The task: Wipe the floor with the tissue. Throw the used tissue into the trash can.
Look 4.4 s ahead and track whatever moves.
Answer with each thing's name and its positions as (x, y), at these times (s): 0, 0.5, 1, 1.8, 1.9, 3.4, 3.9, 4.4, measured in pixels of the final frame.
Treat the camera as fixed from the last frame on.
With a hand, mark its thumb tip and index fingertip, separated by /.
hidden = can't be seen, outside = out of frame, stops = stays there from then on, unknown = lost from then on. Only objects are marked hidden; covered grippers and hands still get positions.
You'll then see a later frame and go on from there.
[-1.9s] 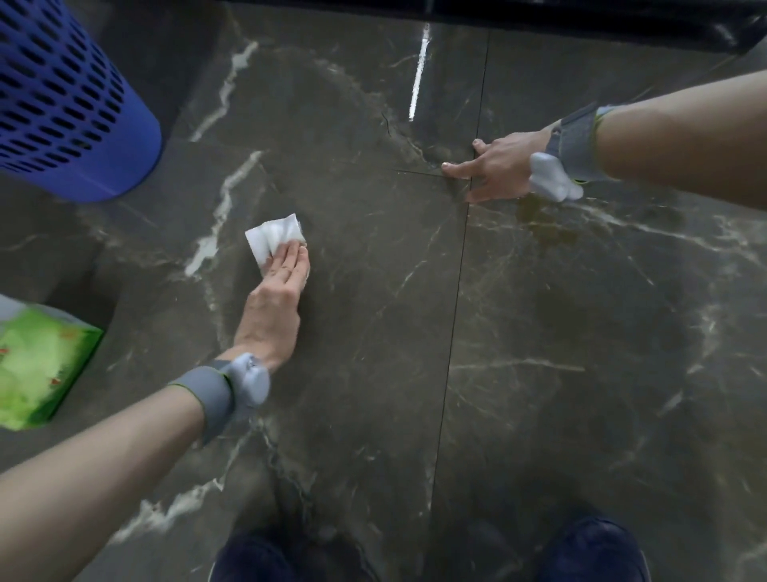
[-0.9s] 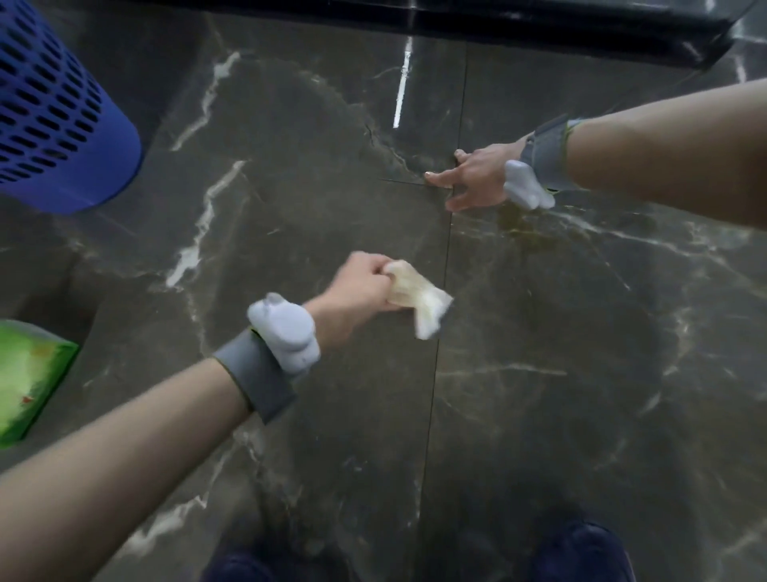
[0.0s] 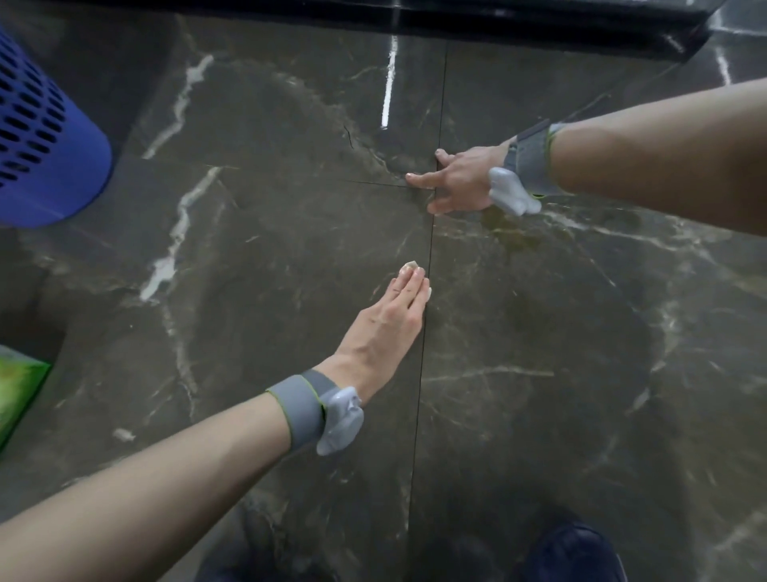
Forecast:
white paper tissue: (411, 269) (477, 252) (234, 211) (129, 280) (168, 269) (100, 317) (230, 316) (379, 314)
left hand: (389, 312)/(430, 269) (444, 273)/(488, 251) (202, 240)/(230, 196) (133, 322)/(145, 278) (166, 300)/(181, 260) (78, 357)/(103, 332) unknown
right hand: (429, 204)/(405, 176) (433, 183)/(403, 176) (425, 198)/(406, 178) (386, 216)/(320, 227) (388, 213)/(321, 226) unknown

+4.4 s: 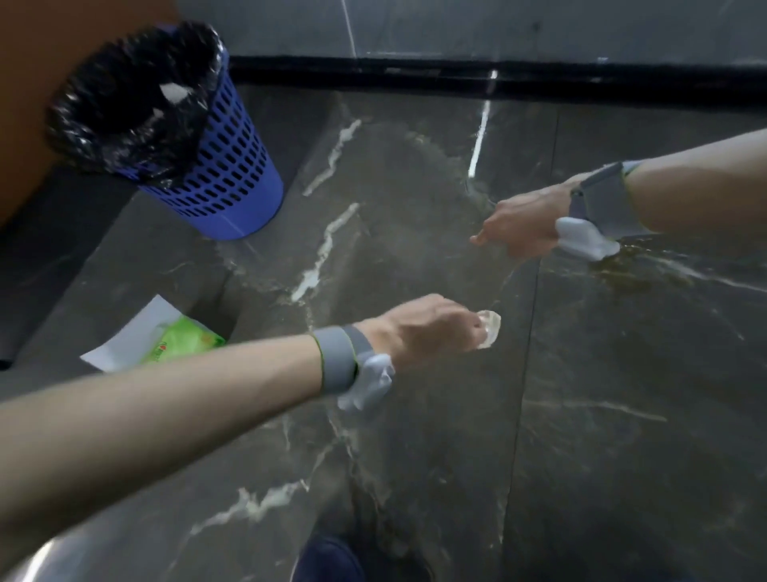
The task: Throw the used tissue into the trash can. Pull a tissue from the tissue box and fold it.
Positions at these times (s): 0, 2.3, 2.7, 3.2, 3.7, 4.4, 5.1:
white paper tissue: (487, 328) (145, 102) hidden hidden hidden hidden hidden
green tissue pack: (182, 341) (250, 251) (405, 235) (437, 268) (448, 276) stops
white paper tissues: (132, 336) hidden hidden (439, 244) (471, 224) (589, 307) (646, 332)
left hand: (475, 333)/(457, 335) (251, 254)/(226, 228) (405, 238)/(403, 209) (422, 246)/(414, 229) (436, 205)/(423, 204) (541, 262)/(562, 254) (441, 209)/(441, 208)
right hand: (512, 239)/(480, 241) (557, 250)/(526, 252) (740, 278)/(695, 280) (682, 294)/(659, 283) (559, 254)/(546, 258) (579, 315)/(592, 295) (578, 294)/(623, 291)

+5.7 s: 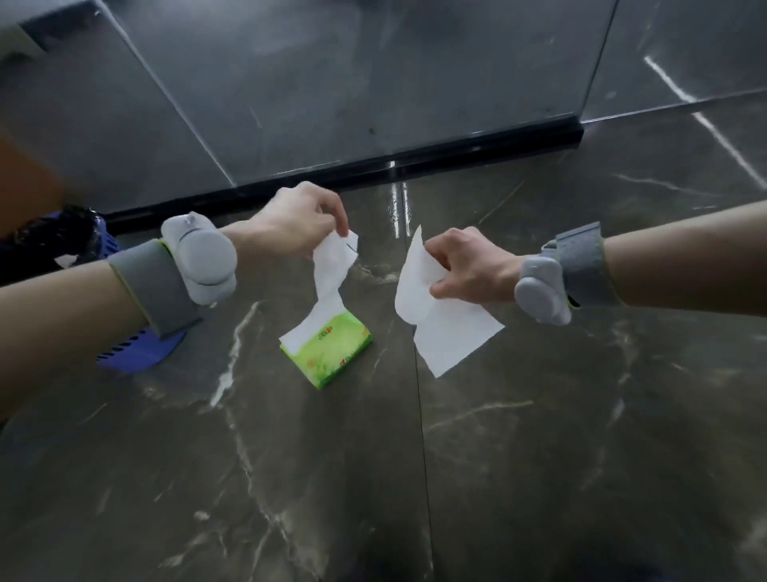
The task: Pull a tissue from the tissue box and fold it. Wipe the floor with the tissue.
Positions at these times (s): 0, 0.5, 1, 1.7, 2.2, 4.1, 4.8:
white paper tissues: (437, 310) (417, 288) (385, 288) (390, 283) (432, 207) (640, 206) (552, 245)
left hand: (320, 220)/(345, 230) (361, 273)/(386, 255) (380, 236)/(385, 270) (368, 259)/(370, 260) (428, 177)/(441, 150) (403, 325)/(392, 303) (401, 332)/(398, 317)
right hand: (437, 286)/(451, 277) (428, 276)/(409, 254) (421, 287)/(380, 277) (400, 299)/(379, 266) (451, 241)/(440, 215) (654, 198)/(649, 200) (555, 276)/(542, 242)

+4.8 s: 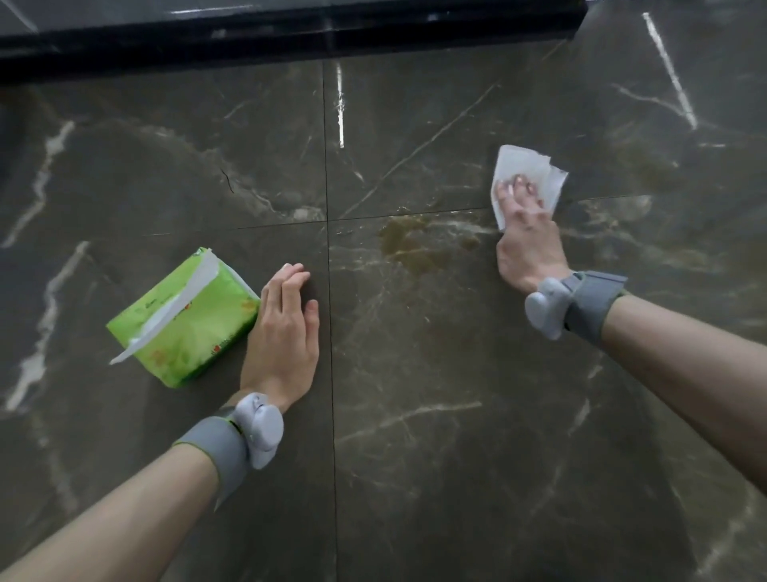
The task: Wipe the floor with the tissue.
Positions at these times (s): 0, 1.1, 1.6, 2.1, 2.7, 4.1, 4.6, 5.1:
white paper tissues: (527, 184) (358, 268) (561, 221) (494, 233) (372, 296) (445, 124) (314, 202) (397, 206)
left hand: (308, 303)/(306, 279) (301, 305)/(301, 290) (301, 304)/(302, 293) (304, 303)/(305, 291) (303, 305)/(304, 293) stops
right hand: (524, 229)/(514, 178) (421, 307)/(363, 283) (601, 289)/(554, 231) (512, 299)/(477, 243) (424, 333)/(365, 311) (445, 179)/(433, 151) (347, 230)/(316, 233) (427, 170)/(429, 166)

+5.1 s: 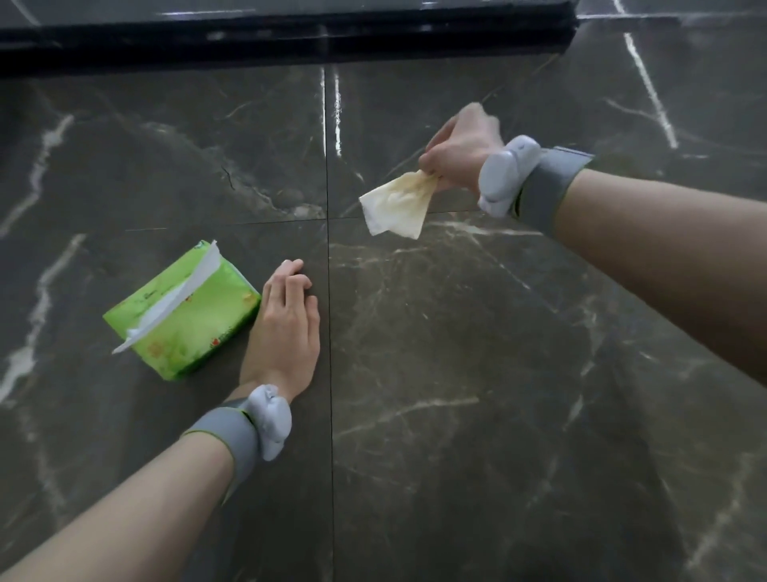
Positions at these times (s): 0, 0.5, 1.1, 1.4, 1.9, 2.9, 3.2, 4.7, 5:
white paper tissues: (399, 204) (389, 196) (369, 99) (337, 114) (253, 184) (360, 148) (386, 220) (425, 451) (483, 278)
left hand: (307, 300)/(307, 293) (307, 299)/(306, 291) (307, 300)/(309, 292) (308, 301)/(311, 292) (312, 302)/(312, 292) (304, 298)/(307, 291) (303, 307)/(306, 288) (325, 346)/(336, 326) (327, 346)/(336, 326)
right hand: (430, 168)/(431, 165) (370, 235)/(374, 193) (382, 137)/(354, 101) (349, 147)/(325, 116) (298, 194)/(238, 184) (390, 171)/(345, 144) (425, 252)/(376, 222) (462, 463)/(438, 475) (505, 297)/(487, 299)

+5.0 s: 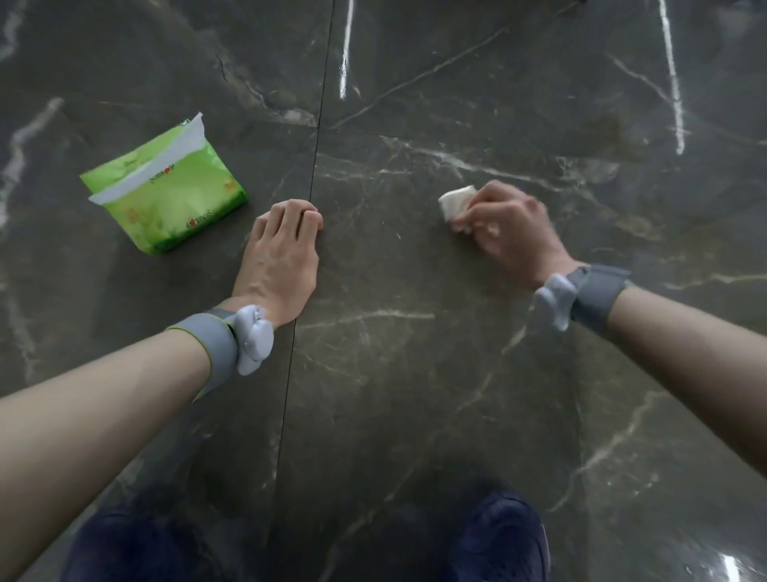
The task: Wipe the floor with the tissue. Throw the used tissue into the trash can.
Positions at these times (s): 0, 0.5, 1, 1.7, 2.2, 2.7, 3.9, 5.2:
white paper tissues: (458, 205) (440, 267) (430, 326) (465, 287) (450, 293) (509, 286) (443, 321) outside
left hand: (301, 249)/(312, 231) (301, 251)/(312, 230) (338, 240)/(347, 237) (443, 290)/(448, 292) (345, 233)/(344, 225) (315, 243)/(312, 225) (333, 261)/(336, 239) outside
right hand: (475, 226)/(457, 226) (449, 297)/(441, 294) (436, 317)/(417, 304) (474, 278)/(471, 266) (452, 304)/(445, 298) (517, 298)/(518, 298) (445, 322)/(447, 325) (109, 84)/(67, 70)

